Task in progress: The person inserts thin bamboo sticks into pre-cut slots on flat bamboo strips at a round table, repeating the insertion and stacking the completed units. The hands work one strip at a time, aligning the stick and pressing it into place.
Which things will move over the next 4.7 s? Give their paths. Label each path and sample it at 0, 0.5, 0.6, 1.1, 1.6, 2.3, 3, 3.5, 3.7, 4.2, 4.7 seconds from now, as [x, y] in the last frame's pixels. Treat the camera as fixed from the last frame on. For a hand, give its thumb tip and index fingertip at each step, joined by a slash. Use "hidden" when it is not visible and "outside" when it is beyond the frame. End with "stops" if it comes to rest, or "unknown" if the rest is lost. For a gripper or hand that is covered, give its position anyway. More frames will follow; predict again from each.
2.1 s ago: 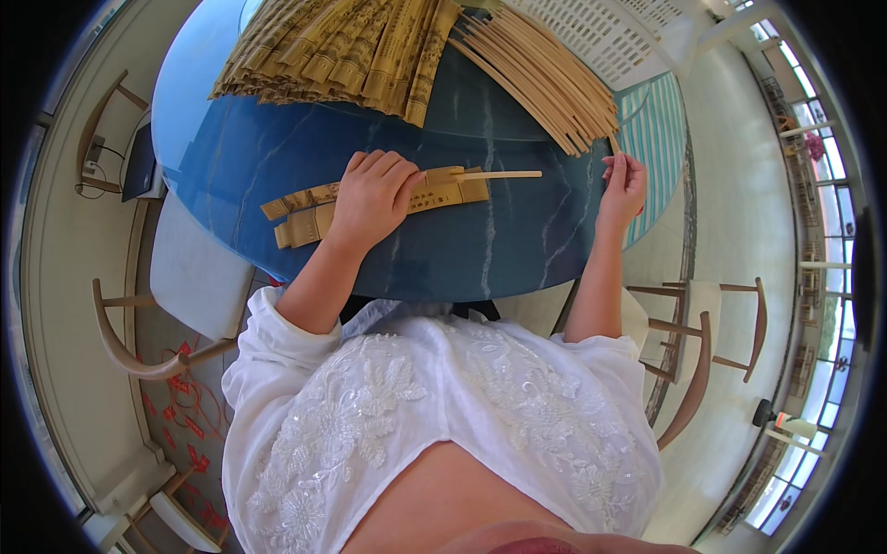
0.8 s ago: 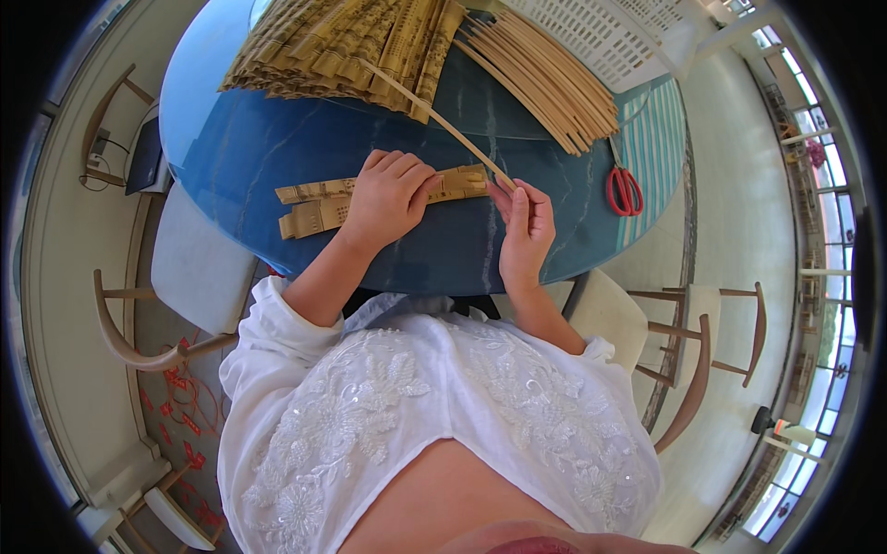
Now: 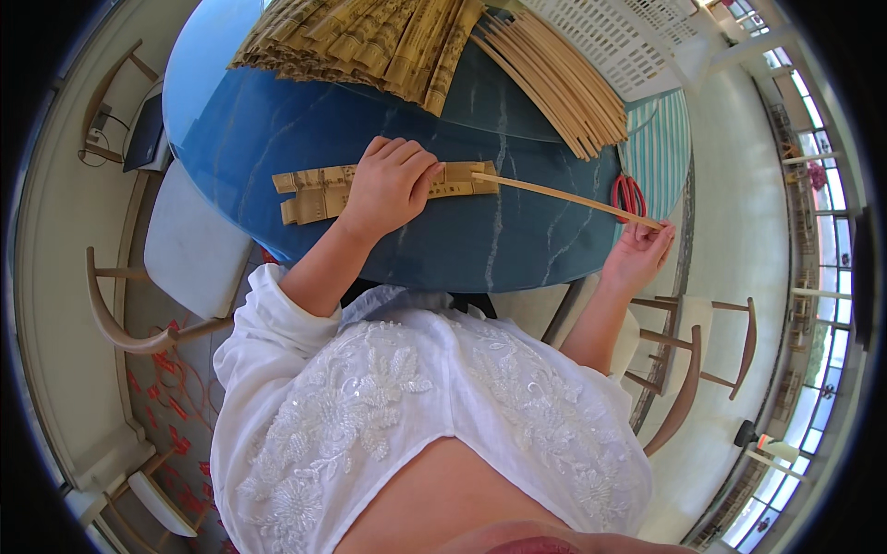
printed tan paper sleeve: [383, 173] [386, 174] [386, 174] [384, 172] [385, 172] [438, 152] [438, 176] [434, 182] [430, 184] [453, 199] outside
thin bamboo stick: [570, 197] [563, 194] [554, 190] [492, 178] [482, 176] hidden hidden hidden hidden hidden hidden
left hand: [437, 165]/[431, 167] [442, 171]/[434, 173] [443, 172]/[435, 174] [439, 170]/[435, 170] [441, 171]/[440, 166] [328, 144]/[336, 142] [325, 188]/[336, 190] [328, 203]/[341, 207] [332, 209]/[344, 213] [358, 233]/[366, 234] [284, 70]/[299, 74]
right hand: [671, 228]/[658, 224] [660, 214]/[648, 212] [644, 205]/[631, 203] [520, 177]/[509, 167] [495, 178]/[481, 169] [557, 170]/[546, 166] [536, 171]/[549, 155] [528, 174]/[544, 159] [526, 173]/[539, 157] [551, 171]/[553, 159] [538, 173]/[540, 155]

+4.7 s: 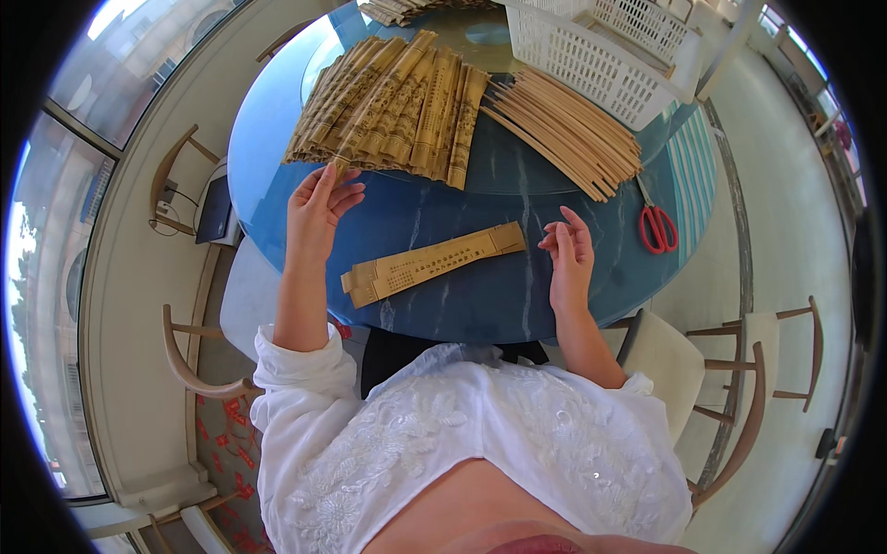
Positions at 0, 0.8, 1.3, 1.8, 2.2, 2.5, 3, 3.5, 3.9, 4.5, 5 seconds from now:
printed tan paper sleeve: [380, 97] [354, 91] hidden hidden hidden hidden hidden hidden hidden hidden hidden
printed tan paper sleeve: hidden hidden [437, 258] [439, 253] [444, 248] [440, 255] [426, 262] [431, 258] [417, 256] stops
left hand: [328, 167]/[342, 168] [299, 132]/[307, 129] [423, 288]/[416, 258] [407, 277]/[404, 256] [404, 272]/[403, 258] [390, 257]/[390, 252] [389, 265]/[389, 258] [378, 272]/[383, 263] [377, 263]/[379, 252] [389, 271]/[383, 252] [443, 266]/[440, 240]
right hand: [561, 224]/[561, 206] [556, 228]/[552, 212] [525, 244]/[528, 226] [511, 256]/[505, 225] [517, 243]/[514, 230] [524, 234]/[522, 227] [557, 208]/[559, 196] [590, 194]/[594, 183] [599, 190]/[602, 183] [583, 195]/[589, 189] [571, 189]/[575, 183]

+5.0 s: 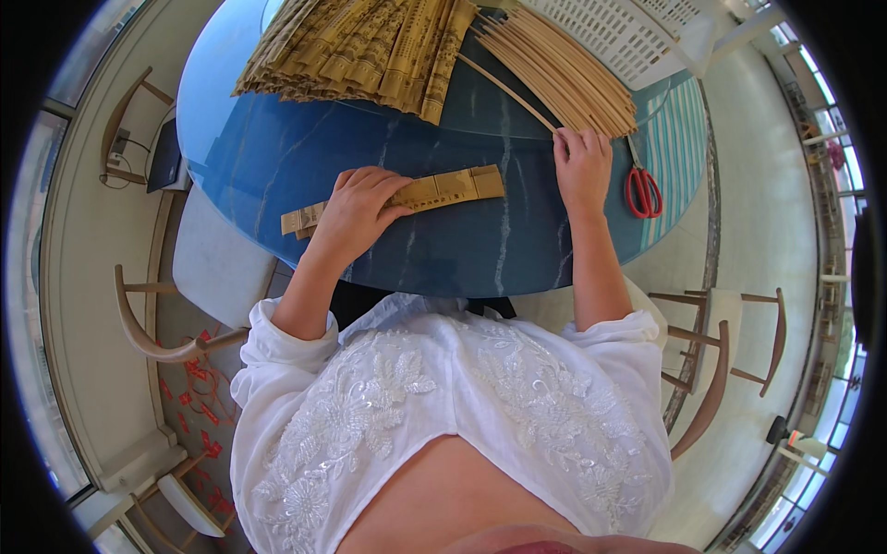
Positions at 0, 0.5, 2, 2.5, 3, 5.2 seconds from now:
printed tan paper sleeve: [385, 195] [387, 197] [388, 200] [388, 200] [389, 196] [397, 131]
thin bamboo stick: [510, 91] [614, 107] [562, 180] [564, 179] [551, 184] [529, 147]
left hand: [408, 209]/[406, 180] [431, 207]/[433, 186] [460, 200]/[458, 191] [455, 194]/[453, 187] [461, 186]/[461, 177] [423, 152]/[428, 156]
right hand: [556, 137]/[562, 132] [566, 147]/[571, 146] [520, 176]/[517, 175] [517, 181]/[516, 183] [508, 185]/[498, 174] [556, 146]/[543, 145]

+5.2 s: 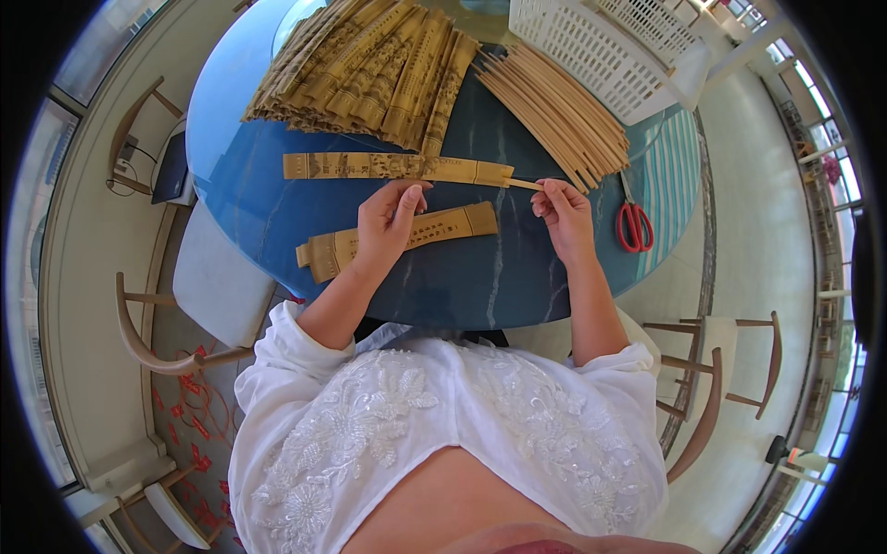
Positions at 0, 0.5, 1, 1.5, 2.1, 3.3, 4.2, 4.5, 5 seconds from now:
printed tan paper sleeve: [398, 166] [408, 186] [405, 178] [404, 183] [394, 171] [379, 167] [386, 170] [389, 169] [410, 180]
thin bamboo stick: hidden hidden hidden hidden [533, 129] [564, 180] [560, 183] [535, 175] [529, 190]
left hand: [422, 188]/[427, 192] [424, 196]/[426, 204] [412, 191]/[414, 201] [413, 194]/[416, 201] [399, 178]/[408, 187] [384, 175]/[394, 181] [389, 178]/[399, 184] [392, 178]/[402, 183] [416, 188]/[424, 198]
right hand: [550, 182]/[538, 182] [528, 194]/[514, 192] [530, 214]/[508, 206] [521, 207]/[516, 195] [575, 183]/[582, 175] [653, 201]/[638, 201] [639, 190]/[625, 190] [586, 180]/[568, 169] [555, 195]/[537, 181]

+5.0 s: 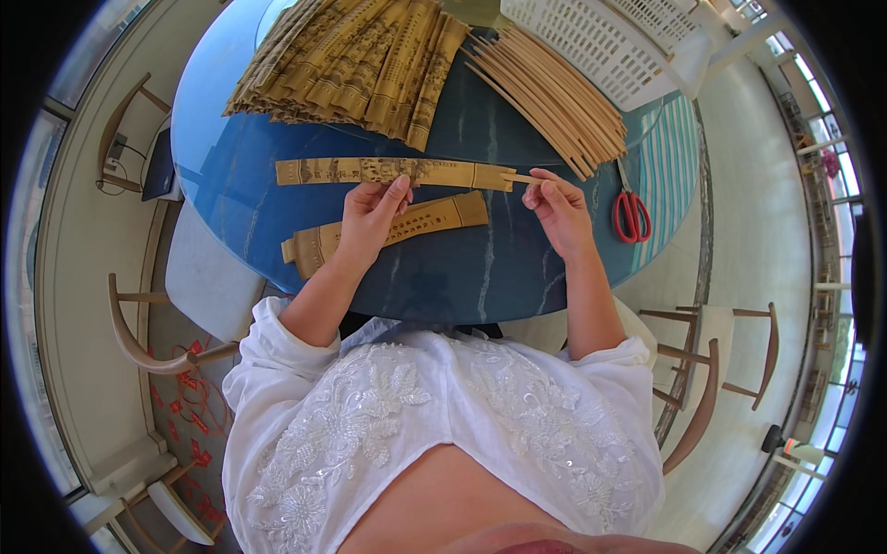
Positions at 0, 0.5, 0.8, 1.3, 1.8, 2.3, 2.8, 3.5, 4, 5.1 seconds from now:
printed tan paper sleeve: [396, 170] [403, 157] [403, 159] [416, 166] [420, 168] [432, 180] [430, 175] [480, 172] [479, 160] [421, 79]
thin bamboo stick: [521, 179] [525, 178] [529, 182] [530, 194] [531, 199] [537, 213] hidden hidden hidden hidden
left hand: [403, 178]/[411, 189] [371, 161]/[383, 172] [369, 162]/[382, 171] [379, 168]/[389, 172] [379, 167]/[389, 175] [397, 179]/[406, 190] [395, 177]/[406, 185] [362, 172]/[376, 170] [386, 202]/[399, 200] [372, 113]/[357, 112]
right hand: [549, 184]/[530, 170] [554, 184]/[534, 172] [568, 185]/[535, 177] [557, 194]/[520, 181] [560, 202]/[512, 182] [551, 213]/[503, 191] [550, 199]/[508, 184] [590, 164]/[566, 160] [605, 162]/[566, 145] [587, 160]/[551, 151]

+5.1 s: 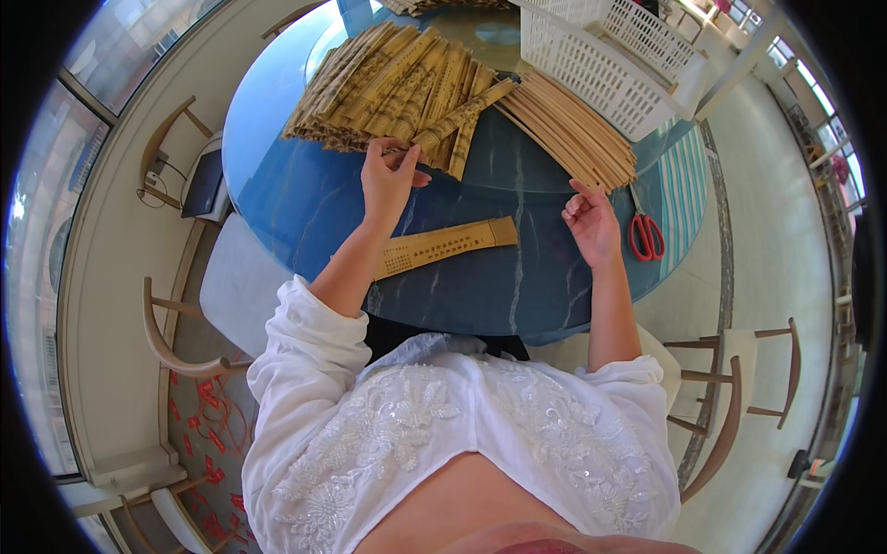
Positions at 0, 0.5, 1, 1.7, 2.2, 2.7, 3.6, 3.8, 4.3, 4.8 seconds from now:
thin bamboo stick: hidden hidden hidden hidden hidden hidden [601, 164] [589, 173] [567, 223] [571, 223]
left hand: [415, 146]/[402, 145] [433, 158]/[428, 144] [434, 151]/[446, 132] [437, 169]/[446, 152] [448, 236]/[451, 209] [430, 256]/[432, 235] [413, 252]/[422, 233] [421, 267]/[419, 237] [435, 256]/[435, 237] [484, 245]/[488, 233]

